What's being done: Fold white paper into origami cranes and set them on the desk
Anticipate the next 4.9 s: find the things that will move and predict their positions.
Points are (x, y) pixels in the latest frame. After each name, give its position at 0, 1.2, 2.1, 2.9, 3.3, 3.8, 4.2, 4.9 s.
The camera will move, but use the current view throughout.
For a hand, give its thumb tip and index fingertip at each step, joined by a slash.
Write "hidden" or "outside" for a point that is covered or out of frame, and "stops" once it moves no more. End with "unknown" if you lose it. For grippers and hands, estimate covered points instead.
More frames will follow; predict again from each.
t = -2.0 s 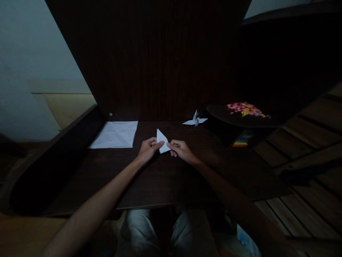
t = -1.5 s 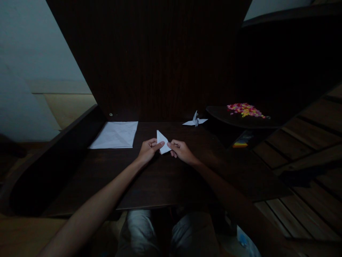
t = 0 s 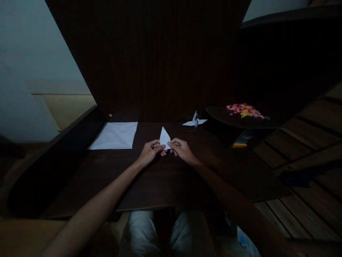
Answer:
white folded paper crane: (165, 140) (166, 140) (167, 140) (167, 139) (166, 139) (166, 141) (168, 146) (170, 154)
left hand: (167, 147)/(166, 146) (165, 144)/(164, 147) (164, 145)/(165, 143) (165, 147)/(166, 142) (164, 146)/(159, 136) (165, 147)/(164, 141) (168, 149)/(166, 146) (171, 157)/(169, 155)
right hand: (168, 143)/(170, 147) (169, 142)/(171, 146) (168, 144)/(170, 147) (168, 145)/(170, 145) (169, 144)/(171, 142) (168, 145)/(171, 138) (168, 145)/(170, 145) (169, 143)/(171, 149)

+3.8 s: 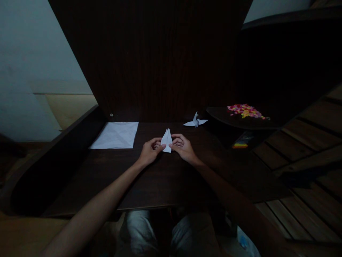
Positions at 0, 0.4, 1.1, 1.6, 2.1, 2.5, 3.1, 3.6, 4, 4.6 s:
white folded paper crane: (167, 141) (169, 146) (171, 154) (167, 145) (166, 141) (166, 139) (167, 138) (167, 143) (166, 143) (168, 140)
left hand: (166, 146)/(165, 141) (169, 149)/(167, 146) (172, 157)/(170, 155) (169, 150)/(167, 148) (167, 148)/(163, 134) (166, 147)/(164, 139) (162, 145)/(164, 143) (166, 146)/(162, 143) (166, 146)/(164, 143) (165, 143)/(169, 142)
right hand: (169, 145)/(172, 138) (169, 145)/(171, 145) (170, 143)/(172, 149) (168, 148)/(169, 144) (169, 145)/(169, 136) (170, 145)/(169, 138) (172, 142)/(170, 143) (170, 145)/(173, 138) (171, 144)/(168, 142) (170, 144)/(171, 138)

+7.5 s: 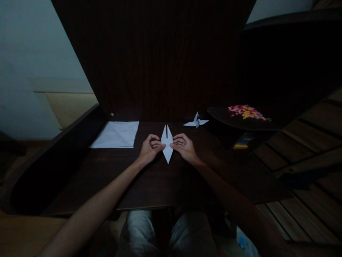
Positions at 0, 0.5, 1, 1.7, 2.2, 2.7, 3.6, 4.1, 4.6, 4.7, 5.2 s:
white folded paper crane: (167, 144) (167, 145) (168, 144) (169, 145) (168, 145) (169, 148) (168, 153) (169, 155) (169, 153) stops
left hand: (166, 146)/(158, 140) (167, 147)/(161, 140) (168, 146)/(163, 143) (169, 150)/(167, 146) (170, 148)/(166, 141) (171, 152)/(168, 146) (170, 157)/(171, 148) (170, 159)/(173, 148) (171, 157)/(171, 148) stops
right hand: (170, 145)/(175, 140) (170, 146)/(174, 140) (170, 145)/(174, 143) (168, 149)/(172, 147) (171, 147)/(172, 146) (176, 141)/(174, 144) (177, 141)/(175, 140) (177, 146)/(175, 141) (176, 147)/(177, 143) (177, 144)/(177, 142) (175, 142)/(177, 138)

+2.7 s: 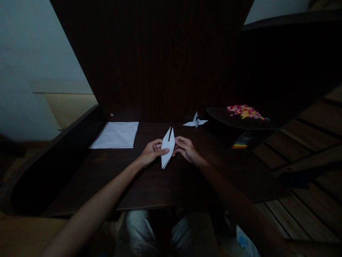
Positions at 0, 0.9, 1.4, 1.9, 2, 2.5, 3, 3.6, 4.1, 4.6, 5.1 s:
white folded paper crane: (168, 148) (168, 153) (168, 155) (169, 153) (168, 152) (168, 151) (168, 148) (166, 143) (165, 144) (167, 145) (169, 147)
left hand: (170, 152)/(167, 146) (169, 157)/(171, 148) (170, 158)/(172, 148) (171, 157)/(170, 148) (171, 156)/(169, 148) (171, 155)/(169, 148) (170, 153)/(168, 147) (167, 145)/(165, 143) (165, 145)/(165, 141) (167, 148)/(165, 139) (167, 150)/(163, 140)
right hand: (175, 141)/(174, 144) (177, 141)/(174, 140) (176, 146)/(175, 141) (175, 147)/(177, 143) (177, 144)/(176, 142) (174, 142)/(177, 138) (174, 141)/(176, 136) (170, 145)/(171, 143) (171, 147)/(170, 144) (173, 142)/(176, 135) (168, 148)/(169, 146)

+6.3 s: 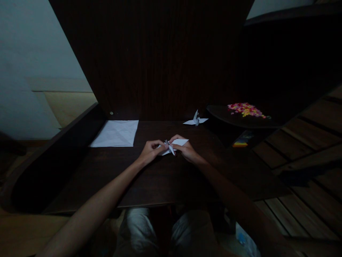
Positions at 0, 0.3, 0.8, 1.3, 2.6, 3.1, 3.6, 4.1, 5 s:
left hand: (168, 147)/(167, 149) (169, 148)/(168, 150) (169, 147)/(167, 151) (169, 148)/(167, 151) (169, 147)/(169, 153) (170, 149)/(168, 155) (170, 150)/(167, 157) stops
right hand: (170, 146)/(171, 143) (171, 146)/(173, 145) (171, 146)/(174, 146) (172, 147)/(175, 147) (170, 145)/(170, 141) (171, 148)/(175, 147) (171, 148)/(177, 146) stops

